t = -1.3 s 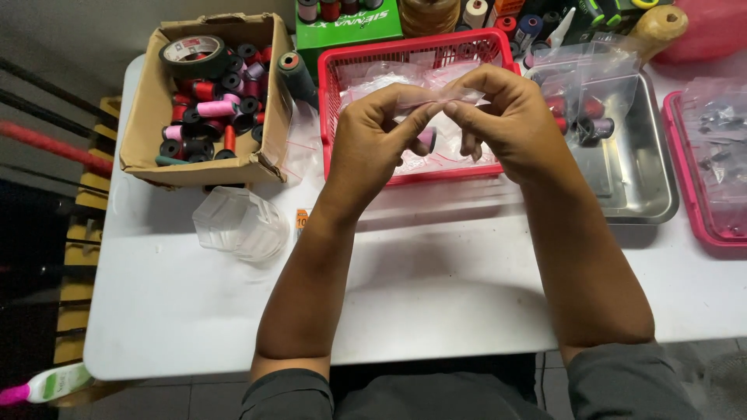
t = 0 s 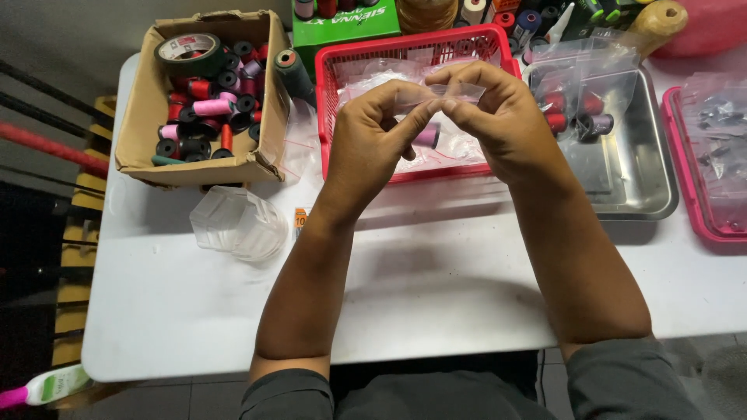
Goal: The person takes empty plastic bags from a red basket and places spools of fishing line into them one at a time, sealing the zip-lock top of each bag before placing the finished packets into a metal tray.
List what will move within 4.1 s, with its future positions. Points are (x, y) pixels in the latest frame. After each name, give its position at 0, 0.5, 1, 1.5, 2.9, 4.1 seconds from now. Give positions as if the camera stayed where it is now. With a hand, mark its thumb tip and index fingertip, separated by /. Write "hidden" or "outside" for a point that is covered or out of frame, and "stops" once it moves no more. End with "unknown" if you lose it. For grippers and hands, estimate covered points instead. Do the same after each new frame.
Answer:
clear zip-lock bag with pink spool: (431, 120) (434, 125) (427, 122) (429, 120) (431, 127) (450, 123)
left hand: (440, 105)/(437, 107) (437, 104)/(434, 118) (426, 101)/(425, 114) (432, 115)/(418, 105) (430, 108)/(424, 115) (451, 109)/(448, 112)
right hand: (443, 103)/(453, 103) (449, 106)/(458, 105) (453, 102)/(462, 101) (461, 99)/(464, 98) (463, 107)/(470, 106) (447, 116)/(454, 115)

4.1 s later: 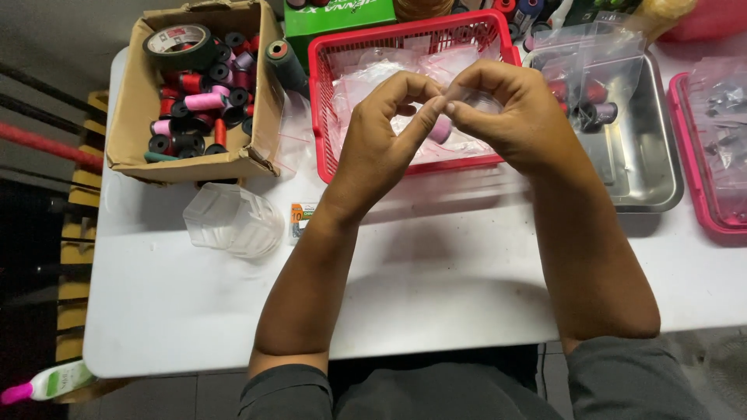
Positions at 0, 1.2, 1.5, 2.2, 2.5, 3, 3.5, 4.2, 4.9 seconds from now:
clear zip-lock bag with pink spool: (444, 115) (420, 111) (422, 103) (424, 106) (427, 113) (443, 127) (469, 116) (594, 106) (565, 112)
left hand: (444, 101)/(441, 104) (400, 77)/(400, 85) (395, 76)/(396, 82) (425, 100)/(418, 86) (409, 102)/(411, 100) (434, 163)/(427, 104) (462, 153)/(471, 122) (431, 143)/(423, 87) (414, 142)/(406, 81)
right hand: (441, 108)/(448, 106) (461, 99)/(469, 100) (468, 95)/(474, 96) (473, 92)/(478, 90) (474, 94)/(474, 85) (459, 108)/(462, 113) (483, 128)/(477, 93) (603, 103)/(592, 94) (546, 164)/(560, 158)

